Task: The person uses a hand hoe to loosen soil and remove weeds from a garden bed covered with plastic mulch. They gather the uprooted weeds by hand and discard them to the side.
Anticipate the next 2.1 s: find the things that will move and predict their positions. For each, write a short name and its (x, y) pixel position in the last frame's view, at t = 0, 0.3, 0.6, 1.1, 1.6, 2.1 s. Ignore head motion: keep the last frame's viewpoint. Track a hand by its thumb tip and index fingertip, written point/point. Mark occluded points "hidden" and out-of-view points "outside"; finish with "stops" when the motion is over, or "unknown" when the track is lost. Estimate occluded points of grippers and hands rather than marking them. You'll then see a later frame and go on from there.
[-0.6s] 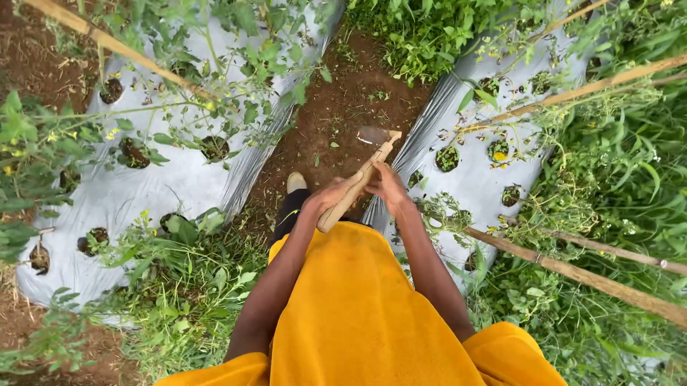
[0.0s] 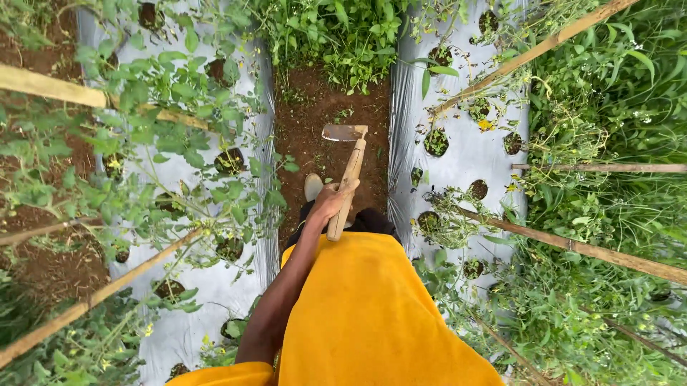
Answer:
hand hoe with wooden handle: (350, 177) (335, 143) (339, 121) (357, 98) (374, 95) (357, 110)
left hand: (348, 188)/(350, 191) (338, 151)/(337, 161) (345, 123)/(341, 139) (360, 102)/(345, 106) (369, 106)/(366, 101) (377, 97)/(385, 96)
right hand: (420, 323)/(422, 322) (398, 355)/(396, 347) (416, 298)/(408, 285) (400, 123)/(396, 122) (378, 95)/(372, 101) (361, 105)/(362, 107)

